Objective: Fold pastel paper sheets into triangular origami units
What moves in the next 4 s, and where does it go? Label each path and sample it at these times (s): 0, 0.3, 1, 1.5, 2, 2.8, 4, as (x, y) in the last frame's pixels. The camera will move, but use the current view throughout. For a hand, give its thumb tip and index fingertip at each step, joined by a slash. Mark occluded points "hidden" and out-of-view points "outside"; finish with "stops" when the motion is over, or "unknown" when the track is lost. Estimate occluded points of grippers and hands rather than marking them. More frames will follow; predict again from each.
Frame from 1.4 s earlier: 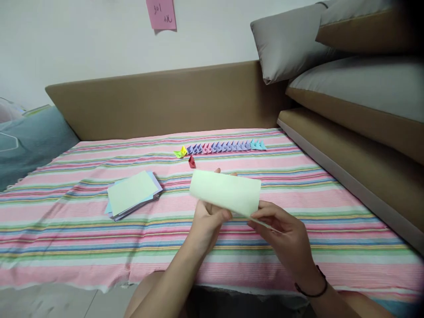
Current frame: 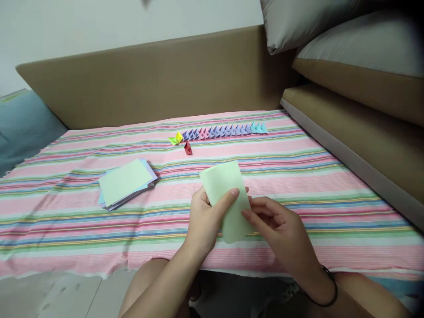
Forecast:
pale green paper sheet: (227, 201) (240, 212) (246, 217) (247, 219) (248, 219) (247, 217) (246, 214)
left hand: (238, 190)/(239, 187) (253, 201)/(245, 193) (261, 204)/(252, 192) (263, 206)/(254, 197) (262, 208)/(253, 200) (262, 208)/(254, 203) (261, 209)/(253, 204)
right hand: (245, 212)/(243, 207) (258, 201)/(255, 197) (264, 198)/(263, 206) (263, 197)/(263, 206) (262, 194)/(261, 204) stops

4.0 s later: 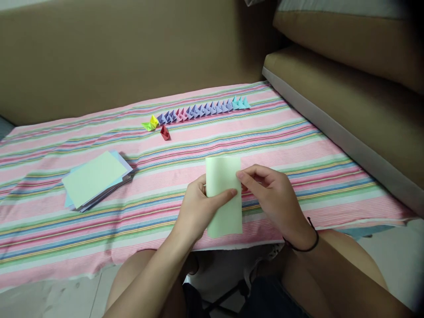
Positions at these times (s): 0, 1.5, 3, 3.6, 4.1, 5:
pale green paper sheet: (224, 196) (218, 190) (233, 185) (231, 190) (230, 192) (224, 190)
left hand: (238, 189)/(231, 185) (231, 184)/(227, 183) (225, 180)/(222, 181) (218, 176)/(216, 181) (213, 176)/(212, 178) (194, 165)/(196, 167)
right hand: (239, 173)/(239, 182) (232, 180)/(233, 186) (243, 170)/(243, 176) (239, 174)/(237, 176) (236, 176)/(235, 181) (236, 178)/(235, 181)

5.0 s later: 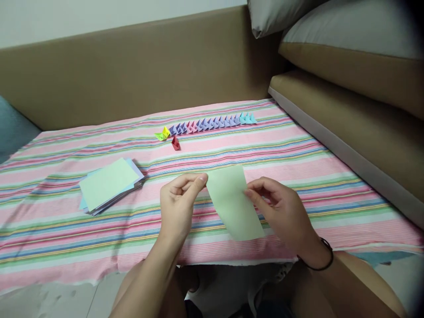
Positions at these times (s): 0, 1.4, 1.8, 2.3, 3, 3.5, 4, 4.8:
pale green paper sheet: (235, 202) (242, 198) (242, 198) (241, 207) (237, 225) (239, 226) stops
left hand: (207, 177)/(209, 179) (224, 215)/(234, 220) (221, 215)/(235, 218) (218, 191)/(215, 185) (217, 203)/(218, 195) (213, 204)/(221, 198) (213, 205)/(229, 205) (227, 229)/(233, 208)
right hand: (246, 190)/(245, 193) (263, 200)/(256, 195) (265, 201)/(254, 199) (250, 197)/(244, 196) (240, 211)/(228, 193) (241, 211)/(228, 194) (241, 213)/(229, 198) (240, 212)/(229, 199)

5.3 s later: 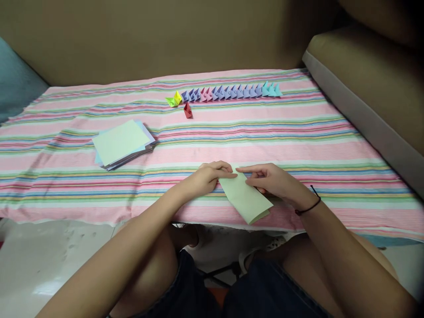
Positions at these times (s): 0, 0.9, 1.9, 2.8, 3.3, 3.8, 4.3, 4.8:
pale green paper sheet: (245, 197) (245, 196) (244, 196) (242, 192) (242, 181) (239, 163) (231, 187) (230, 187)
left hand: (217, 176)/(240, 179) (213, 176)/(239, 179) (222, 184)/(239, 178) (226, 171)/(229, 154) (229, 168)/(232, 167) (238, 193)/(248, 194) (236, 208)/(240, 204) (229, 204)/(242, 190)
right hand: (247, 183)/(237, 171) (247, 183)/(237, 171) (249, 184)/(236, 172) (247, 179)/(244, 154) (255, 174)/(249, 159) (259, 177)/(252, 171) (251, 192)/(240, 192) (248, 202)/(238, 200)

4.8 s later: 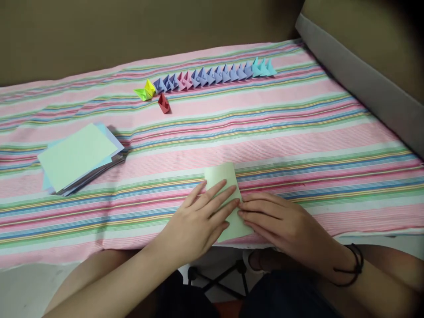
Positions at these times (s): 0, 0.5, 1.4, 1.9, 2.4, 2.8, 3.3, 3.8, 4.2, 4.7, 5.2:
right hand: (251, 221)/(238, 218) (259, 223)/(239, 218) (247, 186)/(236, 173) (230, 175)/(235, 187) (230, 176)/(234, 185) (230, 176)/(235, 186) (234, 178)/(238, 187) (234, 179)/(238, 187) (240, 178)/(238, 176) (244, 202)/(228, 188) (241, 204)/(228, 190)

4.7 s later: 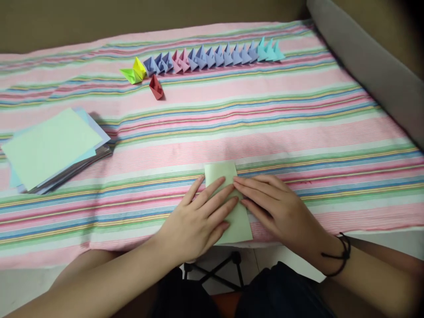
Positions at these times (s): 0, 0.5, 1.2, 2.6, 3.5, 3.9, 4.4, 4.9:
right hand: (246, 201)/(230, 186) (244, 203)/(230, 188) (242, 204)/(230, 194) stops

